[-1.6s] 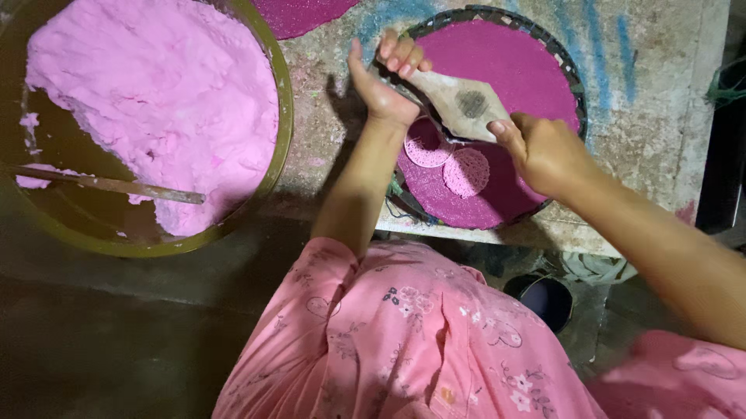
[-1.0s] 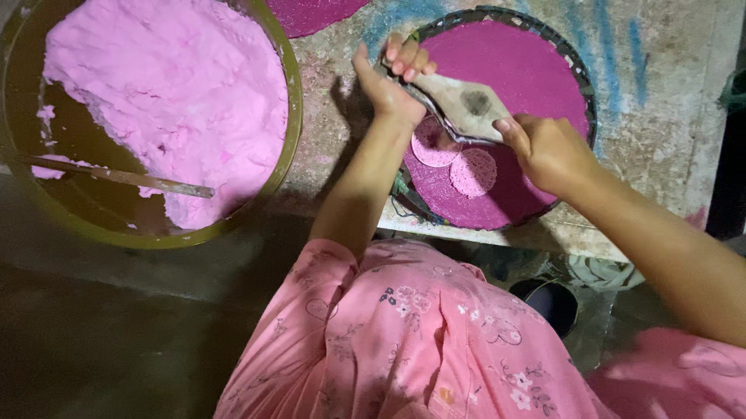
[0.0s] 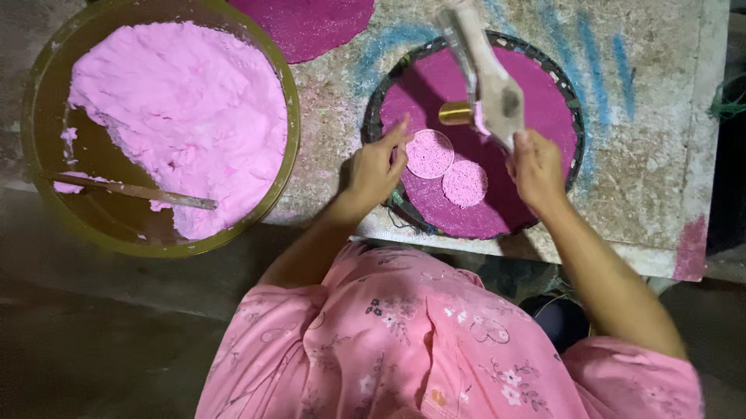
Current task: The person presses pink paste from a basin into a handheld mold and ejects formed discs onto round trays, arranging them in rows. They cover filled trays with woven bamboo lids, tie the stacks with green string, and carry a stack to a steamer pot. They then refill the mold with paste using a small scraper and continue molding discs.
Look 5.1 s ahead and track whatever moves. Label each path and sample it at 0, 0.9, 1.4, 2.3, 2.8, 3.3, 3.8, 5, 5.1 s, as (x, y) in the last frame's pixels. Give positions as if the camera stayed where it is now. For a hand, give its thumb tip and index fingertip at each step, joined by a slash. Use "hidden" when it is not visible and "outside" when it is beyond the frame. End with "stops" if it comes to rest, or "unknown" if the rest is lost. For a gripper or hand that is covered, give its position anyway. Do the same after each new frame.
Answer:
wooden hand press with brass nozzle: (492, 102) (564, 139) (364, 246) (65, 147) (120, 157) (101, 153) (163, 135) (69, 110) (96, 109)
long thin scraper: (135, 191) (135, 191) (135, 191) (135, 191) (181, 104) (241, 172) (191, 83) (145, 130) (146, 98)
white plastic ring: (428, 154) (429, 98) (394, 83) stops
left hand: (405, 147)/(401, 111) (460, 148)/(469, 45) (358, 233)/(372, 211) (104, 162)/(101, 151) (145, 156)/(142, 154) (126, 151)/(105, 143) (180, 141)/(118, 98) (95, 118)/outside (111, 119)/(32, 83)
right hand: (520, 130)/(512, 155) (551, 191)/(534, 212) (424, 243)/(420, 188) (135, 123)/(117, 101) (219, 103)/(208, 101) (285, 170)/(230, 165) (232, 69)/(236, 65) (189, 134)/(149, 116) (189, 98)/(175, 86)

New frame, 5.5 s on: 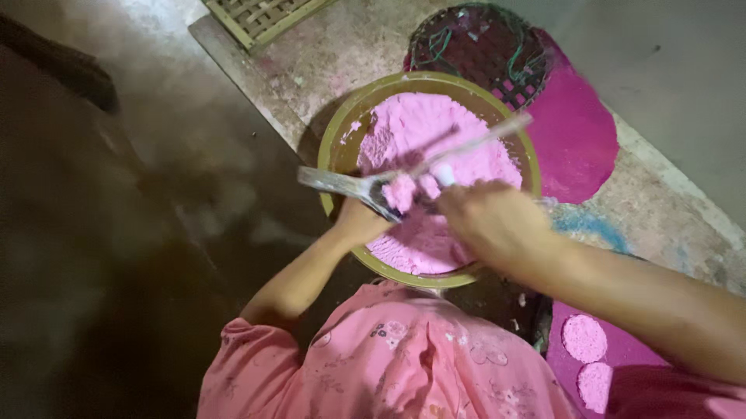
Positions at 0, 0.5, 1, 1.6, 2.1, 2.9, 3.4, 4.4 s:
wooden hand press with brass nozzle: (394, 189) (392, 189) (377, 171) (380, 168) (356, 133) (480, 217) (509, 359) outside
long thin scraper: (431, 206) (425, 202) (423, 186) (421, 177) (412, 194) (362, 220) stops
round woven tray with magenta liner: (624, 343) (624, 343) (624, 343) (624, 343) (624, 343) (624, 343) (624, 343) (578, 359)
left hand: (407, 209)/(404, 172) (396, 191)/(410, 164) (382, 183)/(389, 136) (383, 181)/(381, 134) (371, 150)/(353, 107) (441, 250)/(457, 242) (496, 348)/(521, 340) (498, 303)/(506, 269)
right hand: (462, 215)/(457, 205) (454, 220)/(449, 211) (467, 211)/(454, 193) (464, 200)/(455, 187) (434, 212)/(422, 181) (570, 201)/(552, 143) (544, 416)/(570, 401) outside

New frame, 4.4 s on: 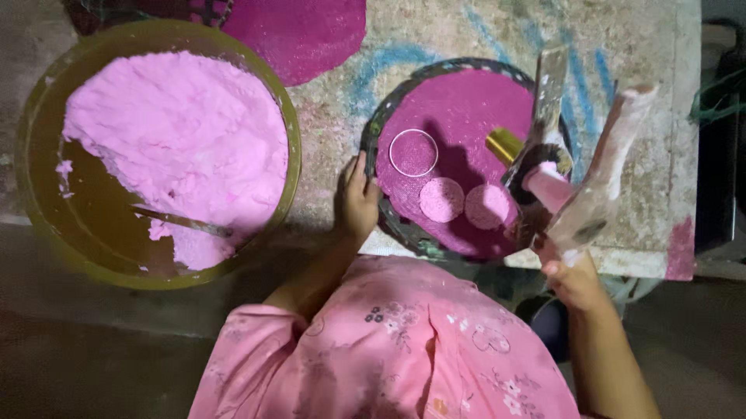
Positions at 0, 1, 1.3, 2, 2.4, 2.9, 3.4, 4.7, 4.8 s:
wooden hand press with brass nozzle: (557, 186) (474, 186) (465, 157) (454, 144) (423, 149) (439, 140) (481, 141) (461, 102) (447, 96)
left hand: (378, 170)/(360, 136) (383, 123)/(411, 80) (374, 104)/(383, 77) (368, 76)/(378, 77) (341, 75)/(351, 81) (353, 72)/(368, 71) (395, 133)/(397, 106) (351, 24)/(381, 39) (335, 25)/(364, 39)
right hand: (549, 268)/(543, 209) (535, 205)/(492, 228) (518, 166)/(505, 198) (484, 159)/(499, 185) (457, 166)/(462, 197) (468, 155)/(481, 183) (526, 192)/(484, 190) (499, 108)/(506, 157) (479, 104)/(491, 144)

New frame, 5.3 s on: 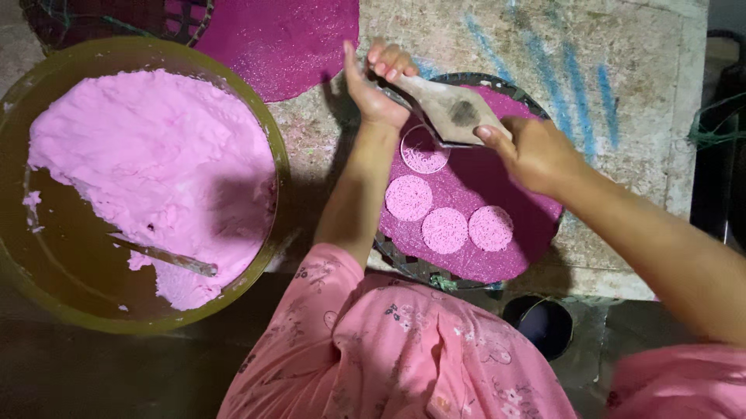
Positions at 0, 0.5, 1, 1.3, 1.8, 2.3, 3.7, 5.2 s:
wooden hand press with brass nozzle: (455, 116) (448, 121) (446, 101) (457, 114) (612, 194) (552, 223) (33, 200) (128, 167)
long thin scraper: (166, 256) (166, 256) (166, 256) (166, 256) (166, 256) (166, 256) (84, 235) outside
white plastic ring: (425, 149) (425, 149) (425, 149) (425, 149) (430, 135) (462, 91) stops
left hand: (344, 40)/(371, 62) (343, 49)/(370, 71) (339, 25)/(368, 46) (388, 72)/(395, 73) (432, 160)/(418, 95) (494, 262)/(546, 183) (70, 203)/(62, 192) (156, 179)/(136, 162)
right hand: (482, 130)/(500, 139) (477, 133)/(492, 156) (475, 117)/(485, 129) (496, 146)/(486, 152) (620, 247)/(571, 235) (558, 280)/(554, 264) (171, 207)/(166, 185) (82, 162)/(87, 145)

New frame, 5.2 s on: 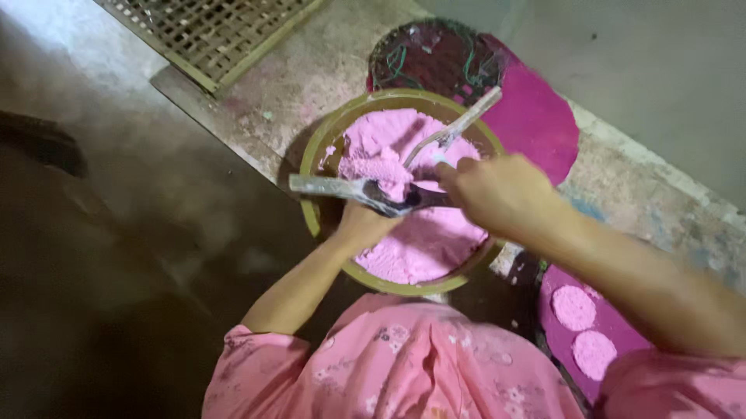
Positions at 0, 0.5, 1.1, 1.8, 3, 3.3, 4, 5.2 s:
wooden hand press with brass nozzle: (399, 189) (385, 202) (375, 183) (377, 180) (349, 168) (351, 158) (415, 176) (671, 397)
long thin scraper: (429, 177) (423, 180) (416, 184) (431, 177) (400, 183) (422, 189) hidden (378, 269)
left hand: (412, 206)/(402, 188) (401, 218)/(401, 189) (393, 199)/(387, 171) (386, 189)/(371, 143) (359, 169)/(341, 144) (366, 162)/(337, 115) (404, 221)/(410, 212) (594, 271)/(605, 251)
right hand: (452, 182)/(447, 173) (438, 223)/(424, 206) (489, 211)/(471, 191) (507, 194)/(483, 184) (422, 210)/(404, 169) (434, 208)/(420, 179) (473, 182)/(469, 130) outside/(618, 398)

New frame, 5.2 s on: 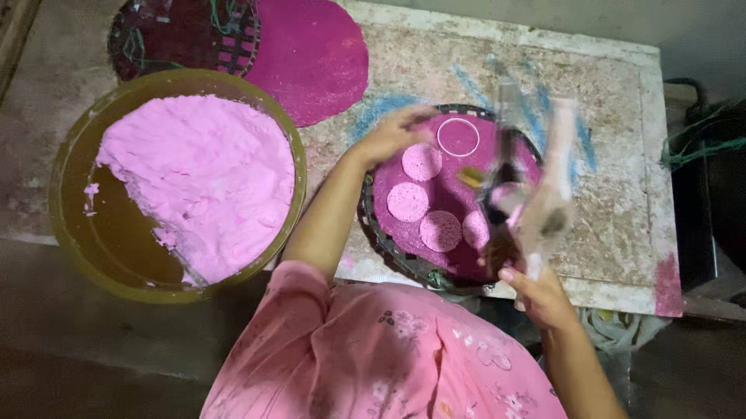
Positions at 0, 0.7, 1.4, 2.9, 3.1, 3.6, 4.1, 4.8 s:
wooden hand press with brass nozzle: (527, 207) (557, 203) (543, 213) (433, 168) (417, 168) (431, 165) (425, 163) (595, 231)
white plastic ring: (458, 137) (458, 137) (406, 196) (404, 195) (404, 195) (404, 195) (404, 195) (415, 177)
left hand: (431, 139)/(436, 114) (369, 222)/(355, 195) (401, 226)/(393, 172) (355, 119)/(365, 120) (341, 112)/(349, 114) (354, 115)/(368, 117) (341, 102)/(374, 93) (405, 204)/(408, 146)
right hand: (503, 277)/(499, 233) (530, 263)/(525, 229) (517, 272)/(518, 238) (463, 182)/(482, 216) (448, 187)/(456, 210) (462, 182)/(475, 210) (453, 190)/(453, 207) (621, 286)/(575, 256)

